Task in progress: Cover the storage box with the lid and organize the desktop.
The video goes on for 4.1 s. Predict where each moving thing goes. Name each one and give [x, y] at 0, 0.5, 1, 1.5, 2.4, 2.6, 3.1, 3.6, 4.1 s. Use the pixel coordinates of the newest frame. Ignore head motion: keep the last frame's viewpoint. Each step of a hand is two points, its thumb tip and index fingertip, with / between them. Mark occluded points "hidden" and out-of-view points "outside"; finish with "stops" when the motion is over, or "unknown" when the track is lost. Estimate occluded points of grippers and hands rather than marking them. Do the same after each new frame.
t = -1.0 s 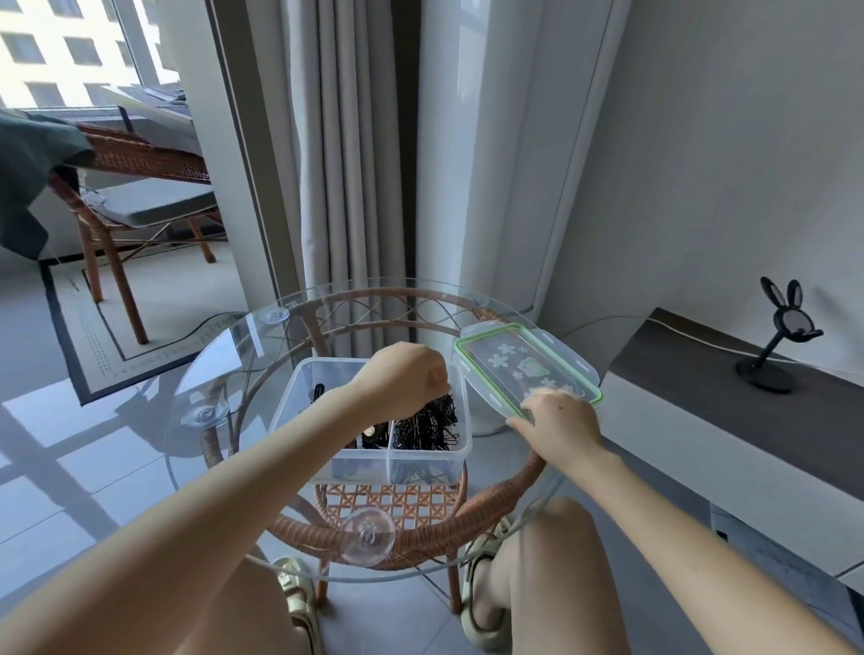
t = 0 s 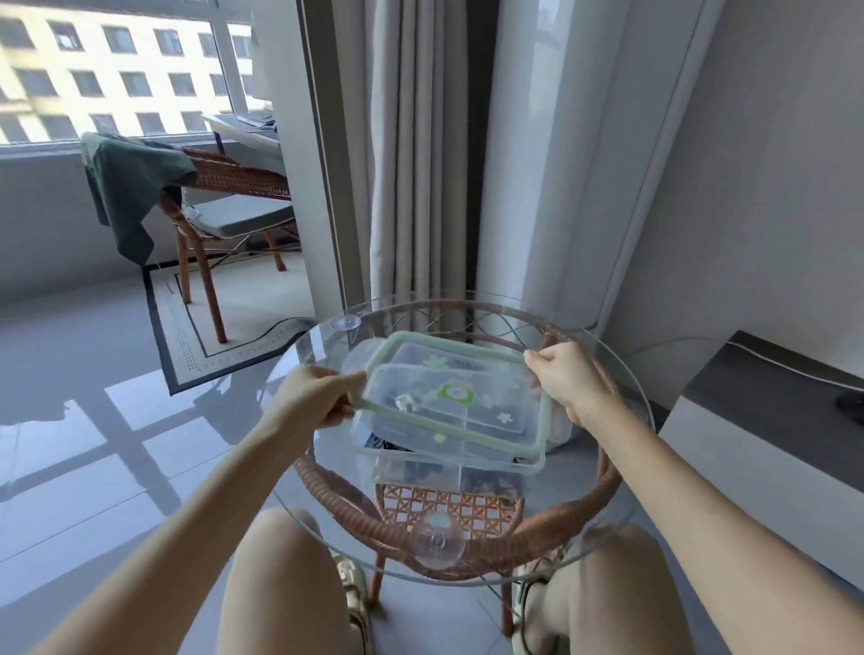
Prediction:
clear lid with green rim and flower print: [455, 396] [447, 409] [448, 413] [449, 414] [450, 413] [451, 412] [445, 415] [433, 418] [438, 414]
clear plastic storage box with small dark items: [452, 438] [452, 438] [452, 438] [452, 438] [452, 438] [452, 438] [443, 433] [434, 435] [440, 429]
left hand: [365, 377]/[364, 395] [355, 408]/[351, 426] [353, 413]/[348, 430] [355, 413]/[348, 431] [364, 402]/[351, 402] [367, 389]/[351, 420] [377, 372]/[357, 414] [408, 410]/[353, 459] [389, 396]/[386, 450]
right hand: [526, 349]/[525, 377] [509, 357]/[529, 388] [506, 358]/[531, 386] [508, 361]/[529, 389] [515, 397]/[555, 433] [516, 403]/[556, 444] [509, 415]/[532, 461] [479, 398]/[523, 429] [482, 398]/[501, 447]

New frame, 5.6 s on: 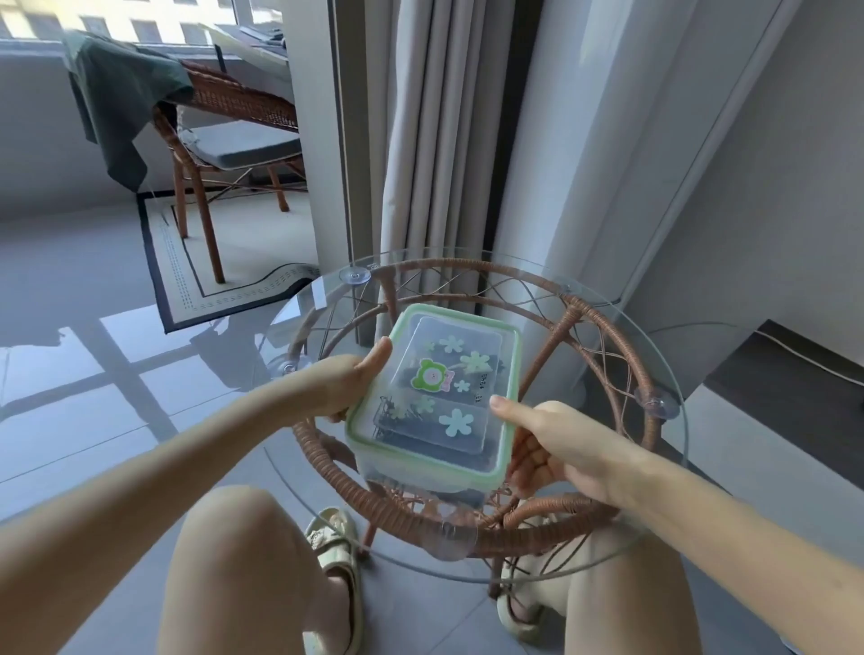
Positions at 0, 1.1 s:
clear lid with green rim and flower print: [441, 388] [175, 394]
clear plastic storage box with small dark items: [439, 405] [181, 408]
left hand: [399, 334]/[381, 403] [131, 422]/[126, 418]
right hand: [482, 402]/[487, 460] [451, 364]/[458, 348]

